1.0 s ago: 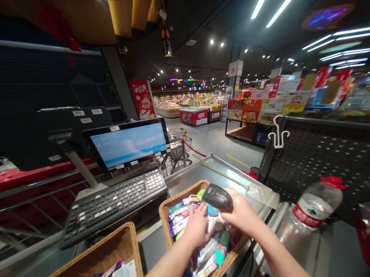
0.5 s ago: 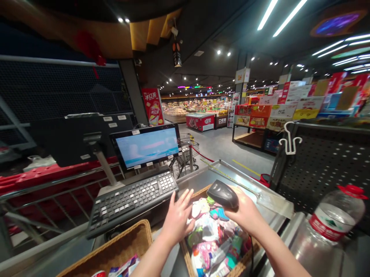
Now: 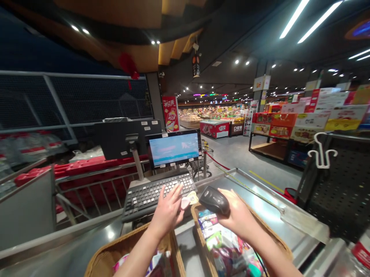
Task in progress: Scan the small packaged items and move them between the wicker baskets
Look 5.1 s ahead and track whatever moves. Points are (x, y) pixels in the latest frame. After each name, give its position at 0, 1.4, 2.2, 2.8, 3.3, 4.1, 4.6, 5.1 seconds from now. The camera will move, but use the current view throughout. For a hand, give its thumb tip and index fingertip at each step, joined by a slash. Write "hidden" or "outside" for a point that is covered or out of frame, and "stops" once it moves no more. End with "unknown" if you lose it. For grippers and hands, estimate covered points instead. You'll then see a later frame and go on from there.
black barcode scanner: (214, 201) (188, 222) (168, 237) (150, 257) (204, 234) (253, 207) (249, 202) (228, 194)
small pink and cream packet: (189, 200) (159, 209) (140, 237) outside hidden hidden hidden hidden
flat white packet with red edge: hidden hidden hidden (211, 253) (222, 242) (235, 230) (227, 215) (201, 211)
left hand: (183, 208)/(185, 201) (152, 218)/(155, 209) (130, 251)/(136, 241) outside (172, 257)/(177, 230) (228, 249)/(229, 221) (218, 234)/(219, 208) (192, 222)/(193, 200)
right hand: (222, 215)/(211, 199) (197, 240)/(187, 224) (177, 256)/(167, 243) (157, 276)/(148, 260) (211, 254)/(200, 231) (261, 221)/(249, 205) (255, 215)/(245, 200) (232, 207)/(227, 192)

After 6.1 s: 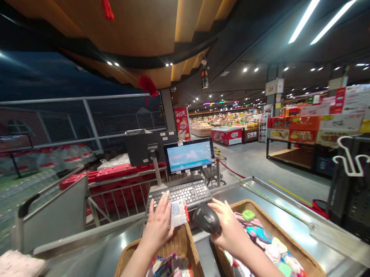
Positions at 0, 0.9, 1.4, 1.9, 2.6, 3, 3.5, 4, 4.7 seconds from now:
black barcode scanner: (206, 219) (199, 225) (194, 234) (184, 255) (217, 244) (262, 228) (265, 217) stops
flat white packet with red edge: (179, 212) (170, 218) (165, 235) (160, 273) (164, 268) (167, 265) stops
left hand: (175, 223)/(173, 203) (166, 231)/(165, 209) (163, 252)/(161, 225) outside/(156, 264) (188, 256)/(190, 241) (232, 237)/(237, 235) (242, 249)/(245, 241) (225, 237)/(225, 232) (227, 246)/(227, 231)
right hand: (220, 236)/(205, 215) (211, 242)/(196, 224) (206, 252)/(192, 233) (196, 273)/(182, 251) (227, 265)/(214, 242) (270, 246)/(258, 218) (273, 232)/(262, 209) (270, 229)/(260, 206) (270, 229)/(262, 207)

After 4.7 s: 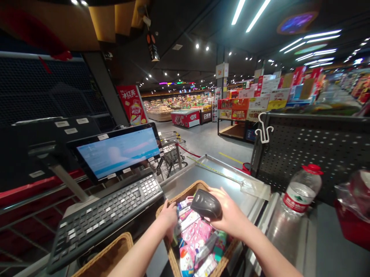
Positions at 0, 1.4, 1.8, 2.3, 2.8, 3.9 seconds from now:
black barcode scanner: (206, 205) (206, 200) (198, 198) (168, 220) (143, 249) outside
green candy stick pack: hidden (190, 220) (174, 206) (138, 213) (104, 241) outside
left hand: (176, 244)/(177, 225) (185, 222)/(187, 217) (168, 210)/(171, 207) (139, 214)/(141, 213) (113, 238)/(116, 235) outside
right hand: (210, 219)/(203, 197) (210, 214)/(202, 191) (203, 211)/(195, 191) (179, 234)/(162, 215) (160, 261)/(136, 244) outside

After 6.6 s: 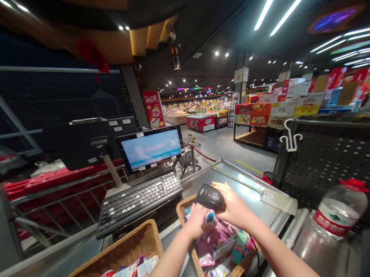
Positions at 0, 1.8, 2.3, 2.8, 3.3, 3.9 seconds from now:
black barcode scanner: (210, 198) (219, 198) (205, 203) (180, 222) (160, 237) (153, 257)
blue and white candy egg: (209, 218) (199, 213) (171, 199) (136, 212) (109, 231) (102, 255)
left hand: (214, 227)/(215, 214) (193, 211)/(197, 211) (161, 199)/(163, 205) (130, 213)/(134, 218) (108, 231)/(113, 236) (103, 251)/(108, 257)
right hand: (216, 212)/(208, 196) (226, 211)/(215, 192) (216, 217)/(202, 199) (193, 235)/(176, 214) (176, 251)/(156, 233) (170, 269)/(151, 253)

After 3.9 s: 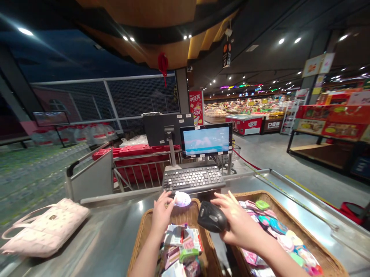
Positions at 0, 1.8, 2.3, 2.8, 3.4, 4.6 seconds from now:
black barcode scanner: (213, 218) (284, 205) (278, 203) (266, 199) (252, 196) (231, 208)
blue and white candy egg: (182, 199) hidden hidden hidden (199, 240) (199, 240)
flat pink packet: hidden hidden (244, 218) (232, 193) (218, 176) (195, 187)
right hand: (228, 232)/(211, 215) (293, 221)/(277, 198) (288, 218)/(271, 194) (280, 215)/(262, 195) (265, 212)/(250, 194) (244, 222)/(227, 204)

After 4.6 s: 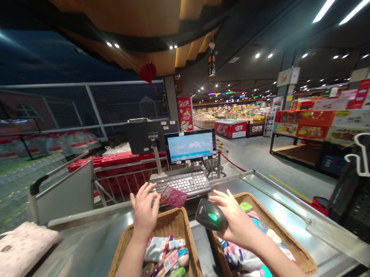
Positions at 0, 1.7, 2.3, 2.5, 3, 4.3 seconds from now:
black barcode scanner: (210, 215) (256, 209) (262, 204) (256, 201) (235, 197) (207, 208)
flat pink packet: (173, 197) (165, 259) stops
white stick packet with purple end: hidden hidden hidden (235, 213) (207, 197) (178, 190)
right hand: (223, 228)/(208, 211) (264, 223)/(251, 202) (268, 217)/(256, 197) (263, 214)/(250, 193) (246, 211)/(233, 197) (219, 223)/(203, 202)

